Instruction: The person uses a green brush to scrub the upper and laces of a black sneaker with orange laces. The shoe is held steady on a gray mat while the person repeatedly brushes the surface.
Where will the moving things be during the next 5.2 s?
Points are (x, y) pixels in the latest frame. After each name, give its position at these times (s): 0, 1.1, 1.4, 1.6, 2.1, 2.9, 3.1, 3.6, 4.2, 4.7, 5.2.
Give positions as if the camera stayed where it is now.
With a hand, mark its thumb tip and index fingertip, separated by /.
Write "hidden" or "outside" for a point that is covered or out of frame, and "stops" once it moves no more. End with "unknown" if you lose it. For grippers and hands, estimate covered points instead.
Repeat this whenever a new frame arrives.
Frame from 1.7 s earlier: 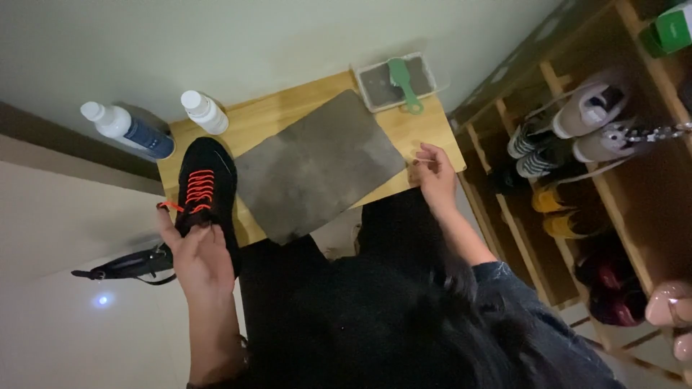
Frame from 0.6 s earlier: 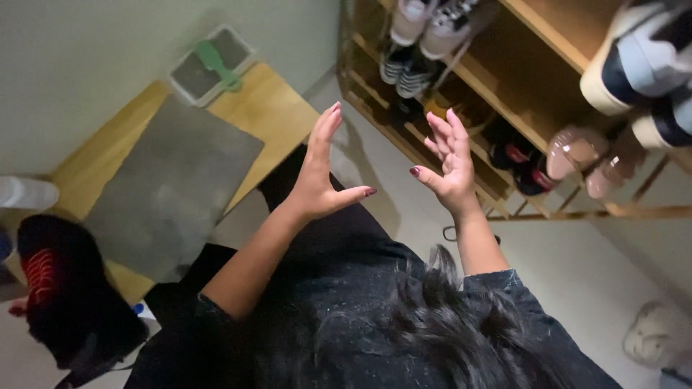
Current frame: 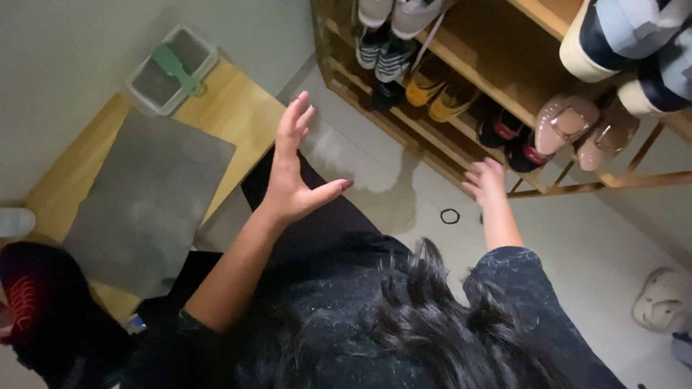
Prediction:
black sneaker with orange laces: (386, 95) (386, 95) (378, 90) (374, 95) (381, 102) (357, 135) (322, 103) (131, 165) (134, 182) (138, 171) (135, 174)
green scrub brush: (176, 68) (176, 68) (176, 68) (176, 68) (176, 68) (176, 68) (176, 68) (176, 68) (150, 74) (165, 61) (167, 58)
left hand: (353, 184)/(295, 97) (269, 130)/(210, 85) (268, 126)/(221, 88) (267, 125)/(226, 91) (258, 122)/(225, 89) (248, 127)/(226, 104) (215, 112)/(216, 109) (136, 210)/(104, 194) (146, 233)/(83, 220) (153, 231)/(86, 213) (153, 230)/(82, 211)
right hand: (475, 160)/(489, 158) (371, 116)/(381, 101) (367, 95)/(382, 77) (347, 100)/(373, 86) (373, 108)/(376, 97) (358, 149)/(361, 139) (314, 163)/(320, 154) (146, 238)/(148, 242) (156, 87)/(143, 64) (161, 88)/(166, 72) (167, 85)/(181, 75)

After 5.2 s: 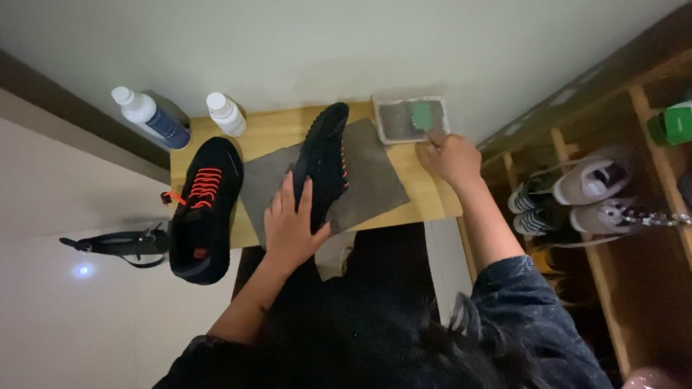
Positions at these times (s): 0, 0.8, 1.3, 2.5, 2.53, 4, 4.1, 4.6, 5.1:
black sneaker with orange laces: (322, 160) (327, 165) (325, 164) (313, 171) stops
green scrub brush: (425, 121) (436, 121) (434, 125) (428, 128) (429, 131) (431, 127) (421, 133) (418, 135) (413, 132)
left hand: (326, 224)/(307, 177) (329, 226)/(313, 179) (331, 226)/(318, 187) (334, 231)/(332, 221) (334, 231)/(331, 222) (333, 243)/(331, 238) (333, 241)/(331, 236) (333, 238)/(331, 236) (332, 250)/(327, 243)
right hand: (426, 148)/(433, 145) (439, 150)/(442, 135) (440, 157)/(444, 141) (433, 162)/(440, 148) (433, 162)/(440, 148) (434, 150)/(450, 126) (428, 159)/(445, 132) (426, 162)/(439, 131) (420, 165)/(428, 136)

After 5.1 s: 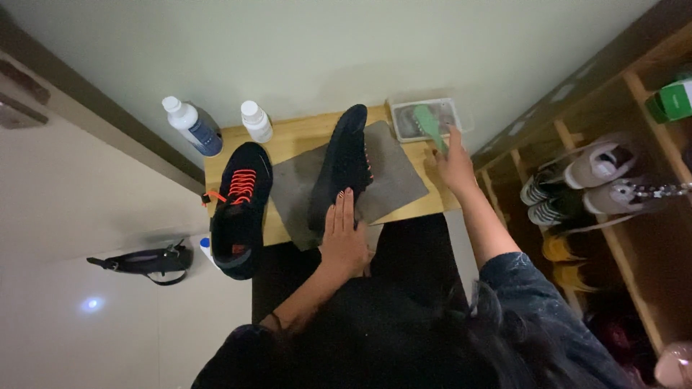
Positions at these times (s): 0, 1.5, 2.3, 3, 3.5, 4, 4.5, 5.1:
green scrub brush: (429, 125) (341, 179) (332, 205) (336, 194) (327, 215) (337, 180) (317, 204) (330, 192)
left hand: (362, 238)/(358, 231) (366, 240)/(364, 220) (368, 250)/(366, 229) (365, 251)/(363, 230) (370, 258)/(365, 235) (368, 253)/(364, 230) stops
right hand: (439, 153)/(445, 126) (360, 188)/(353, 178) (352, 213)/(349, 203) (357, 207)/(357, 200) (351, 228)/(352, 221) (359, 195)/(359, 188) (343, 215)/(351, 211) (354, 204)/(349, 194)

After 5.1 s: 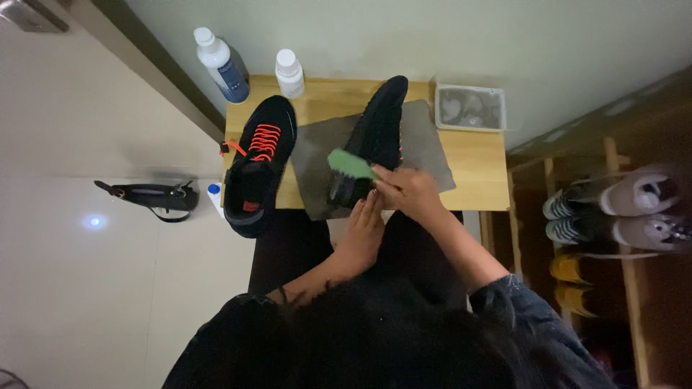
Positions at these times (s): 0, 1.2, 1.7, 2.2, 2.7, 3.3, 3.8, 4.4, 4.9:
black sneaker with orange laces: (373, 137) (368, 137) (375, 150) stops
green scrub brush: (356, 166) (379, 156) (363, 191) (380, 172) (369, 175) (380, 169) (351, 191) (346, 199) (342, 208)
left hand: (379, 233)/(380, 210) (381, 214)/(377, 207) (372, 247)/(366, 227) (389, 227)/(385, 222) (385, 240)/(384, 222) (387, 233)/(382, 227) (389, 230)/(382, 225) (385, 238)/(382, 226) (389, 227)/(379, 228)
right hand: (378, 185)/(375, 173) (397, 176)/(398, 163) (381, 201)/(383, 191) (399, 190)/(397, 178) (387, 194)/(384, 179) (399, 189)/(401, 182) (371, 210)/(379, 208) (369, 213)/(367, 202) (367, 219)/(366, 213)

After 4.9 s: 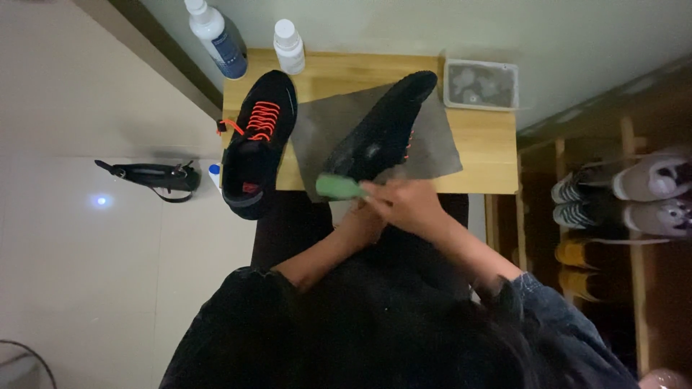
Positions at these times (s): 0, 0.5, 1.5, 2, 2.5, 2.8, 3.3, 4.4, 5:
green scrub brush: (344, 188) (383, 135) (362, 154) (401, 114) (382, 129) (420, 96) (395, 120) (435, 79) (441, 86)
left hand: (392, 208)/(382, 210) (388, 212)/(385, 205) (383, 215)/(385, 205) (390, 212)/(388, 203) (387, 207)/(385, 203) (388, 214)/(388, 202) (403, 217)/(400, 208) (398, 161)/(406, 153) (392, 164)/(401, 162)
right hand: (369, 200)/(369, 194) (400, 160)/(402, 149) (385, 177)/(382, 161) (422, 137)/(429, 146) (403, 153)/(416, 169) (432, 127)/(438, 132) (412, 146)/(415, 141) (450, 106)/(450, 99) (454, 110)/(446, 120)

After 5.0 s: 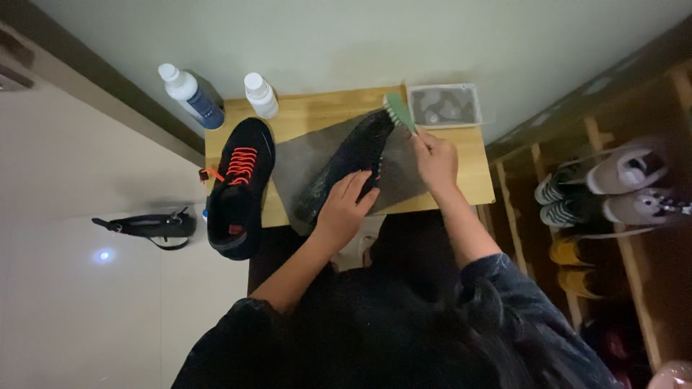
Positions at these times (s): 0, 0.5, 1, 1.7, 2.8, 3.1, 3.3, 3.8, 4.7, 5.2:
green scrub brush: (402, 116) (380, 129) (395, 125) (369, 146) (400, 121) (389, 124) (383, 126) (364, 140) (356, 153) (357, 155)
right hand: (418, 135)/(412, 145) (399, 158)/(398, 157) (408, 149)/(411, 150) (386, 171)/(393, 172) (414, 144)/(417, 154) (406, 151)/(408, 146) (402, 150)/(406, 153) (382, 156)/(392, 165) (378, 169)/(381, 163) (378, 168)/(375, 155)

